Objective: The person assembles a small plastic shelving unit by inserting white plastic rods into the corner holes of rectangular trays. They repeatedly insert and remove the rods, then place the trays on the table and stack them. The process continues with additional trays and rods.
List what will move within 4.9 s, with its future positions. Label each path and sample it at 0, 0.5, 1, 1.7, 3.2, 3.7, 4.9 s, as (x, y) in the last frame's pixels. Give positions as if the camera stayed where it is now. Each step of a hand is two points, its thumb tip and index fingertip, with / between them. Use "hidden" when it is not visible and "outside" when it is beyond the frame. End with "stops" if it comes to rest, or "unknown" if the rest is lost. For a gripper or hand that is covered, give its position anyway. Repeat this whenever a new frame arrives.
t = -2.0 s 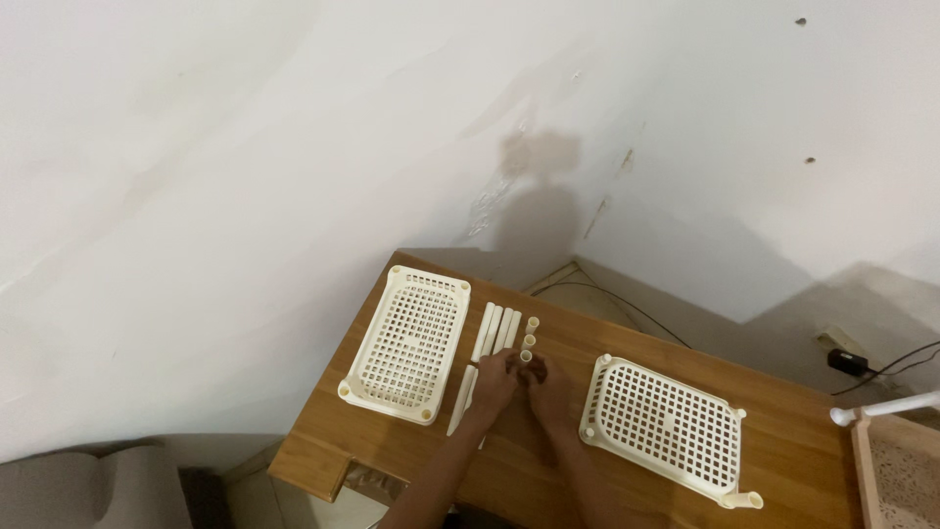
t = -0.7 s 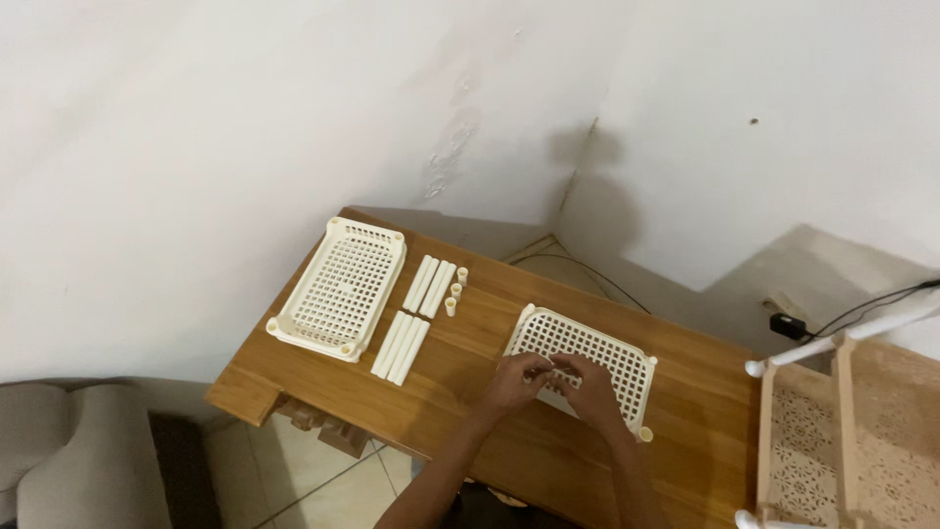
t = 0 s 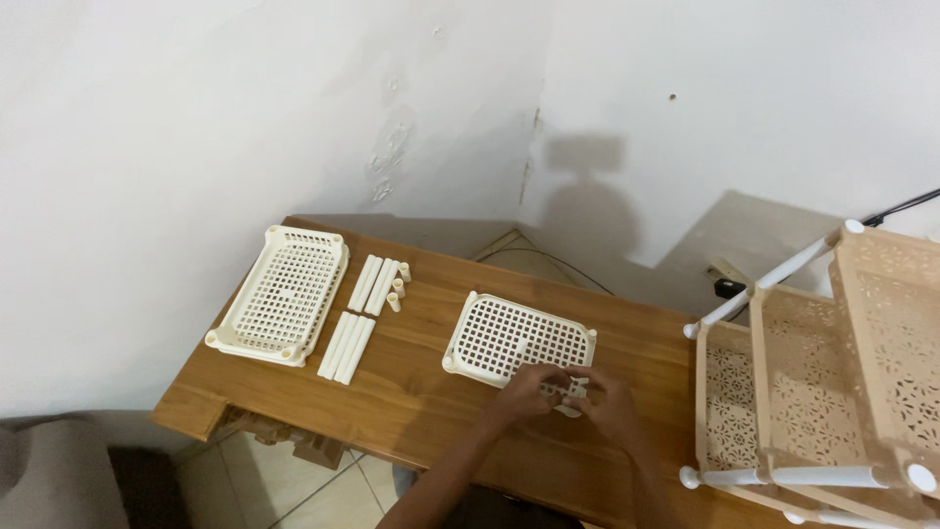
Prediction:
cream perforated plastic tray: (520, 342) (518, 342) (505, 328) (505, 329) (500, 321) (500, 321) (506, 330)
short cream plastic foot peg: (579, 391) (580, 400) (571, 378) (568, 375) (389, 315) stops
left hand: (565, 398)/(570, 382) (572, 397)/(575, 378) (563, 391)/(568, 366) (560, 381)/(565, 367) (381, 322)/(384, 310) (374, 315)/(376, 308) (455, 309)/(450, 314)
right hand: (564, 403)/(566, 372) (577, 412)/(584, 385) (561, 382)/(563, 372) (557, 380)/(567, 373) (388, 321)/(390, 311) (389, 320)/(390, 304) (566, 339)/(581, 335)

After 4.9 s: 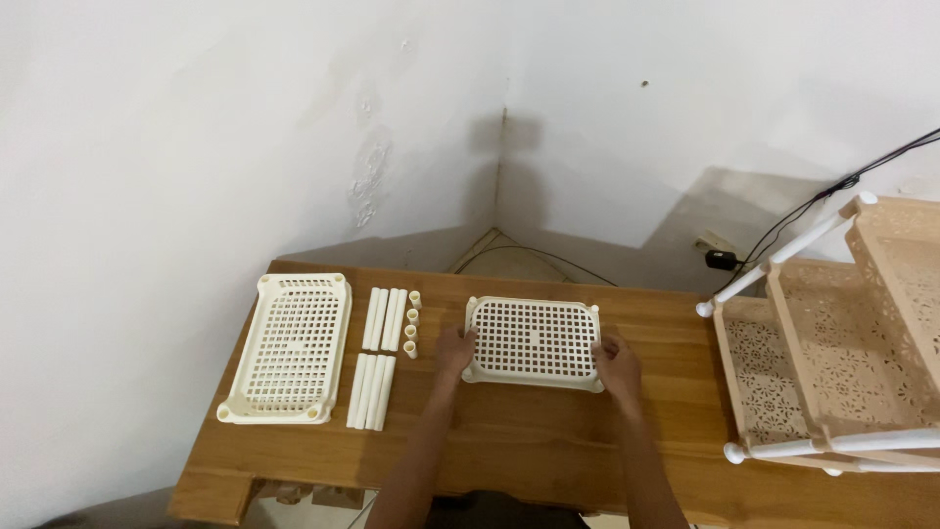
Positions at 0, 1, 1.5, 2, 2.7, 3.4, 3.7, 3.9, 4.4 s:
cream perforated plastic tray: (533, 341) (557, 327) (550, 342) (548, 347) (519, 323) (343, 309) (299, 317) (290, 320) (299, 320)
left hand: (475, 326)/(470, 331) (469, 299)/(479, 308) (484, 336)/(477, 333) (485, 343)/(478, 335) (452, 342)/(448, 346) (316, 372)/(324, 370) (281, 382)/(292, 381) (281, 384)/(290, 384) (289, 380)/(300, 383)
right hand: (594, 340)/(606, 334) (644, 324)/(633, 321) (623, 346)/(619, 347) (617, 354)/(620, 349) (592, 295)/(591, 286) (398, 235)/(398, 228) (345, 242)/(345, 237) (327, 245)/(328, 240) (327, 250)/(328, 244)

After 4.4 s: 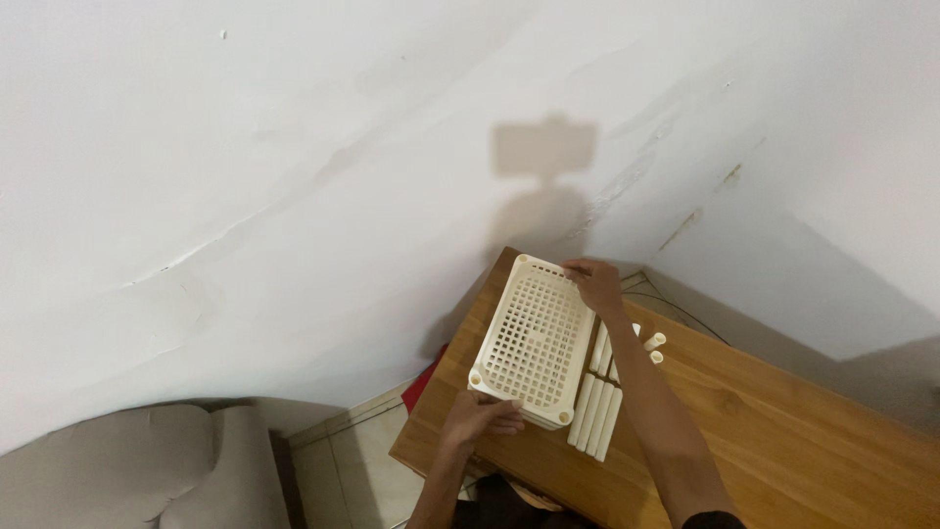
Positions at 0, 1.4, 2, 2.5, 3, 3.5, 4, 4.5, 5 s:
cream perforated plastic tray: (535, 338) (530, 337) (533, 336) (512, 356) stops
left hand: (516, 399)/(515, 401) (510, 396)/(511, 396) (512, 397)/(510, 397) (532, 406)/(530, 417) (613, 361)/(610, 350) (716, 420)/(712, 407) (840, 498)/(820, 477) outside/(865, 512) outside
right hand: (566, 270)/(565, 263) (581, 280)/(580, 278) (582, 279)/(580, 278) (611, 277)/(610, 269) (716, 385)/(719, 368) (811, 484)/(821, 458) outside/(904, 521) outside outside

